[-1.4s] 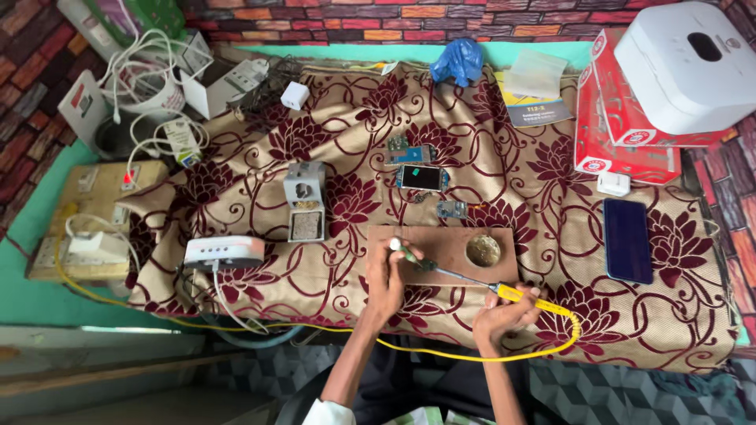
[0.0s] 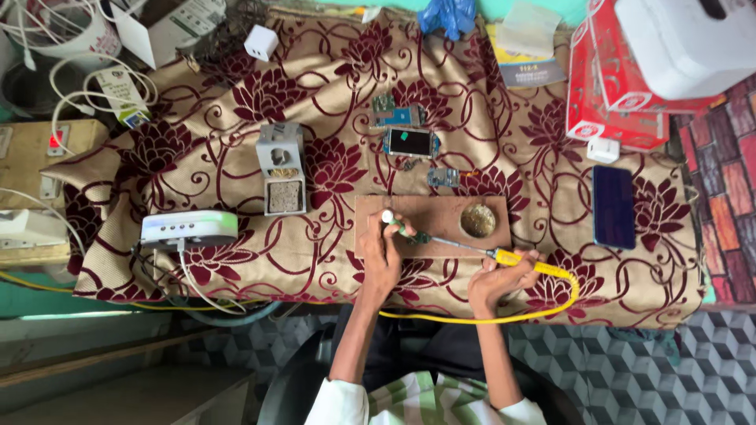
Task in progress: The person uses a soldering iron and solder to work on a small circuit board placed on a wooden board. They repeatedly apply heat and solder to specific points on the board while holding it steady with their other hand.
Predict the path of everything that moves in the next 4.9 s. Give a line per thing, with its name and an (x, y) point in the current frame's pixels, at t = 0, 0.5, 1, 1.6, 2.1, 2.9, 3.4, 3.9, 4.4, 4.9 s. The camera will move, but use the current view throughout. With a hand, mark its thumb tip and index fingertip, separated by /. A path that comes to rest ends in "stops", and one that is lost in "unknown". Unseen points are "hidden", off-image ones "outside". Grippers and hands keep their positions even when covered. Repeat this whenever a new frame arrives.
yellow soldering iron: (506, 257) (503, 257) (488, 241) (467, 231) (466, 250) (548, 296) (535, 270) (533, 263) (538, 283) (507, 271)
right hand: (538, 254)/(521, 256) (527, 255)/(529, 251) (502, 227)/(500, 242) (465, 219)/(477, 230) (464, 241)/(476, 248) (590, 311)/(572, 305) (552, 276)/(537, 284) (552, 270)/(535, 282) (579, 289)/(551, 288) (546, 269)/(522, 269)

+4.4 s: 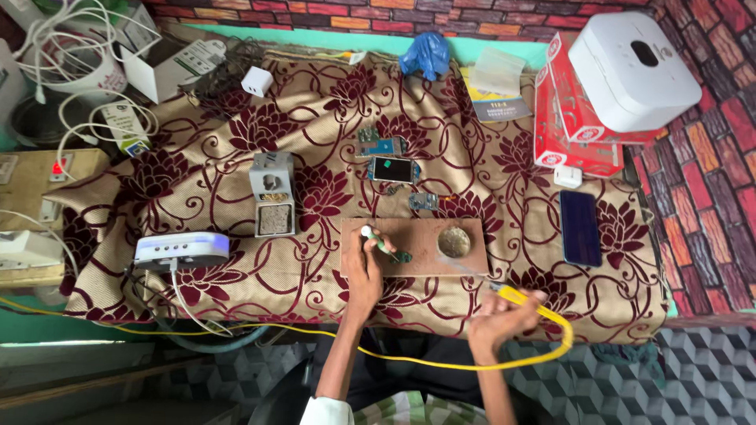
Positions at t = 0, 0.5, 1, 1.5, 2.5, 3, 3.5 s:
yellow soldering iron: (509, 293) (482, 283) (477, 284) (475, 283) (457, 251) (438, 248) (437, 247)
right hand: (545, 297)/(522, 298) (516, 280)/(496, 282) (508, 280)/(491, 285) (503, 278)/(491, 285) (469, 234)/(475, 255) (435, 234)/(446, 249) (430, 233)/(440, 247)

